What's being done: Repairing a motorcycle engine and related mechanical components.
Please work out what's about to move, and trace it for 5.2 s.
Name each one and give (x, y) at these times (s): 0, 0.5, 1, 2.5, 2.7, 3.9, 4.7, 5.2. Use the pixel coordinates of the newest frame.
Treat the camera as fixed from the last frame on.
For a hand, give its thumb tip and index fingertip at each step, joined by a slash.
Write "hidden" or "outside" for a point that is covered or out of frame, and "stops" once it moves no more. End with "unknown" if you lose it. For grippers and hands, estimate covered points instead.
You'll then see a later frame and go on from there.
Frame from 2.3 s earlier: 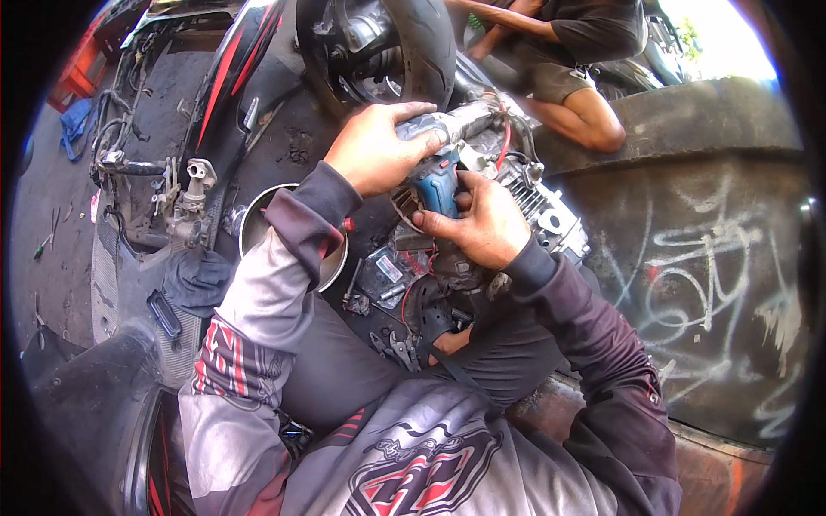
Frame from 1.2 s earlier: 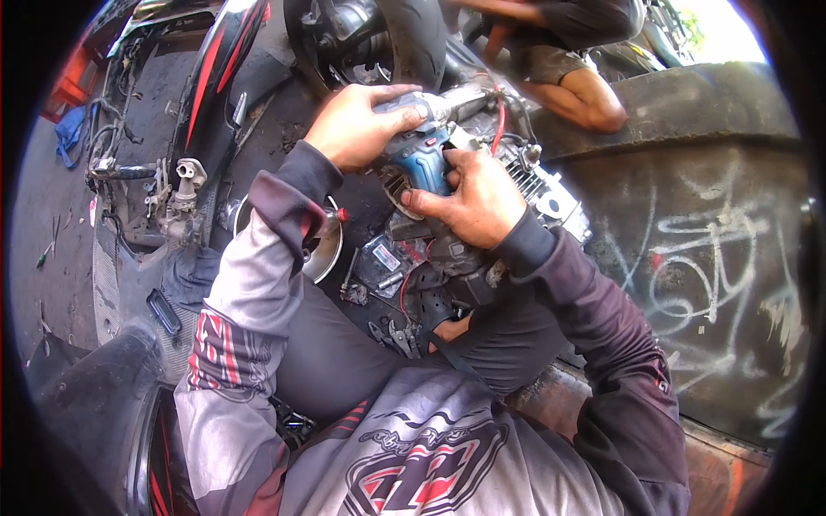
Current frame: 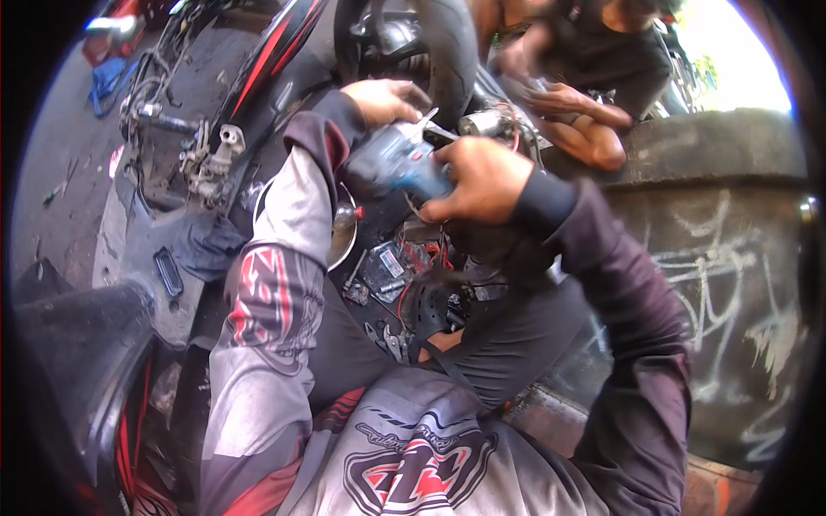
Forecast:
blue cordless impact wrench: (410, 168) (436, 60) (413, 86) (398, 115) (391, 132) (394, 123) stops
left hand: (416, 119)/(422, 110) (437, 108)/(435, 103) (457, 118)/(446, 95) (435, 143)/(406, 99) (431, 137)/(394, 107) (431, 127)/(400, 103) (439, 127)/(411, 103) (438, 131)/(412, 101)
right hand: (432, 205)/(457, 177) (473, 77)/(480, 66) (463, 56)/(469, 44) (430, 80)/(432, 62) (431, 88)/(433, 68) (408, 110)/(407, 89) (407, 124)/(404, 102) (406, 124)/(401, 99)

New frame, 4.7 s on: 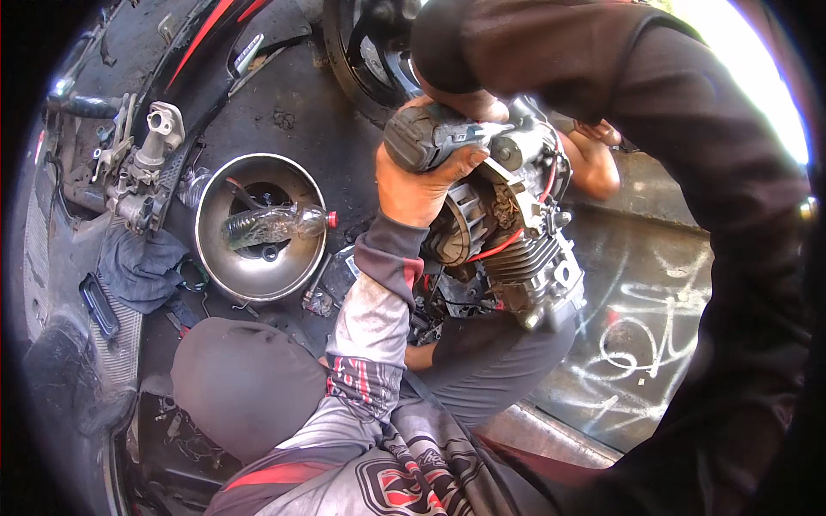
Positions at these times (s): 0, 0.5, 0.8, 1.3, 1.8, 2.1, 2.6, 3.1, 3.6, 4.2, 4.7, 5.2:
blue cordless impact wrench: (432, 138) (435, 135) (386, 144) (569, 200) (623, 499) outside outside hidden outside outside (526, 502) (370, 355)
left hand: (487, 154)/(446, 101) (486, 159)/(448, 98) (443, 168)/(424, 121) (420, 252)/(427, 131) (570, 481)/(626, 430) (540, 503)/(589, 497) outside unknown
right hand: (459, 150)/(450, 106) (466, 158)/(453, 105) (472, 155)/(454, 99) (592, 245)/(580, 160) (564, 483)/(595, 465) (516, 481)/(535, 492) outside (620, 484)/(630, 472) (560, 462)/(556, 430) (638, 442)/(643, 415) (605, 358)/(600, 346) (514, 307)/(507, 301)

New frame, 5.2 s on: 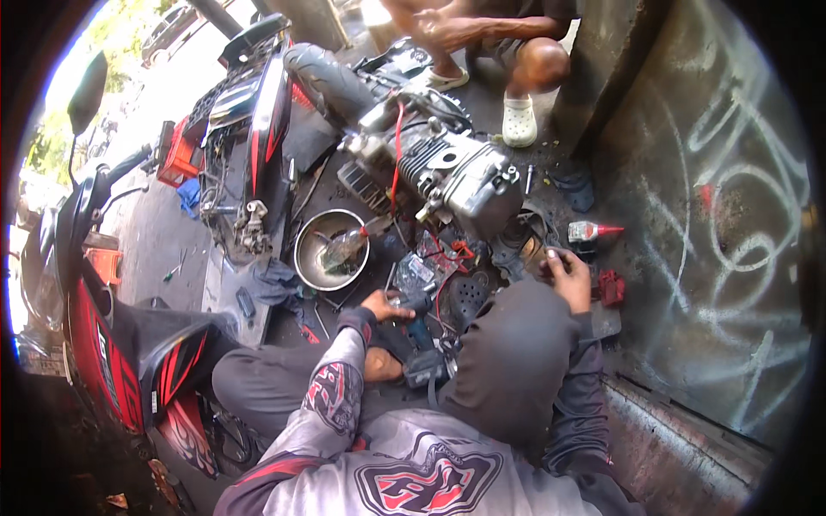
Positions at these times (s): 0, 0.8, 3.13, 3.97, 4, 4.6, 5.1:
blue cordless impact wrench: (418, 333) (429, 348) stops
red cable wiring harness: (395, 174) (395, 174) (391, 194) (285, 152) (289, 142) (297, 116) (392, 117)
left hand: (413, 315)/(401, 296) (400, 244)/(403, 233) (385, 259)/(373, 250) (330, 140)/(294, 117) (342, 133)/(296, 108) (313, 87)/(316, 61) (328, 121)/(311, 116)
right hand: (552, 251)/(549, 249) (484, 159)/(480, 151) (335, 46)/(338, 59) (375, 20)/(395, 24) (369, 22)/(385, 27) (309, 49)/(322, 41) (321, 115)/(332, 84)

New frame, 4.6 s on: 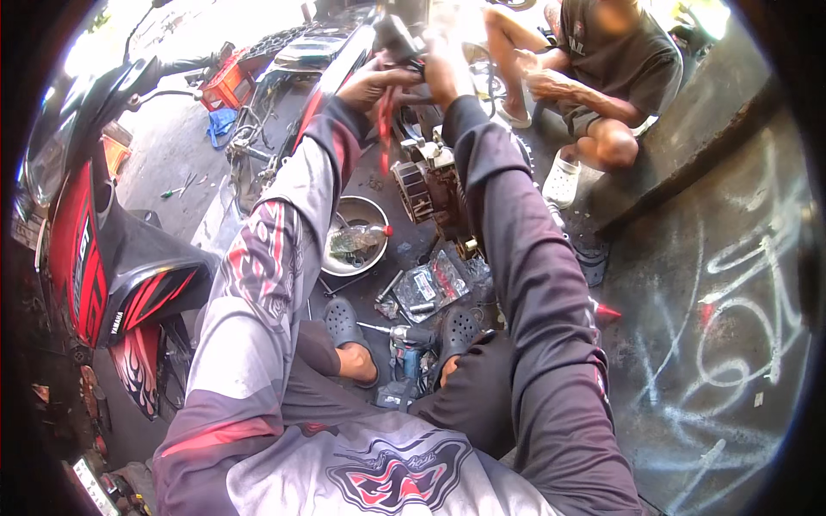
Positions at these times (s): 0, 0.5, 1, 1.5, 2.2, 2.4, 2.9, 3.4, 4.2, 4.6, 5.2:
red cable wiring harness: (387, 97) (461, 133) (404, 170) (411, 135) (432, 145) (428, 142) (449, 133) stops
black plastic engine shroud: (523, 312) (523, 312) (523, 312) (523, 312) (523, 312) (523, 312) (523, 312) (537, 313) (602, 299) (615, 304) (608, 296)
left hand: (419, 77)/(430, 53) (397, 111)/(382, 99) (410, 137)/(415, 139) (402, 96)/(401, 81) (414, 132)/(419, 124) (405, 130)/(411, 115) (366, 196)/(360, 185) (388, 299)/(422, 311) (467, 344)/(465, 290) (456, 336)/(452, 284) unknown
right hand: (428, 38)/(438, 36) (398, 103)/(421, 79) (402, 114)/(412, 88) (410, 106)/(401, 82) (450, 118)/(447, 102) (450, 115)/(449, 93) (684, 245)/(658, 238) (552, 324)/(565, 309) (597, 317)/(592, 327) (598, 298)/(594, 297) (568, 328)/(573, 328)

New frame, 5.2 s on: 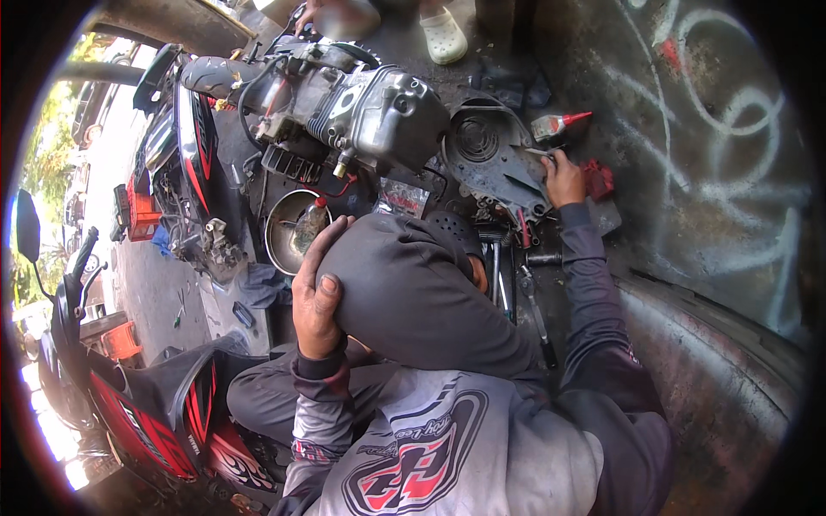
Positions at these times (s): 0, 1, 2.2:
gray plastic fan cover: (493, 157) (593, 131) (162, 180)
right hand: (544, 161)/(550, 157) (566, 189)/(547, 177) (553, 203)/(546, 211)

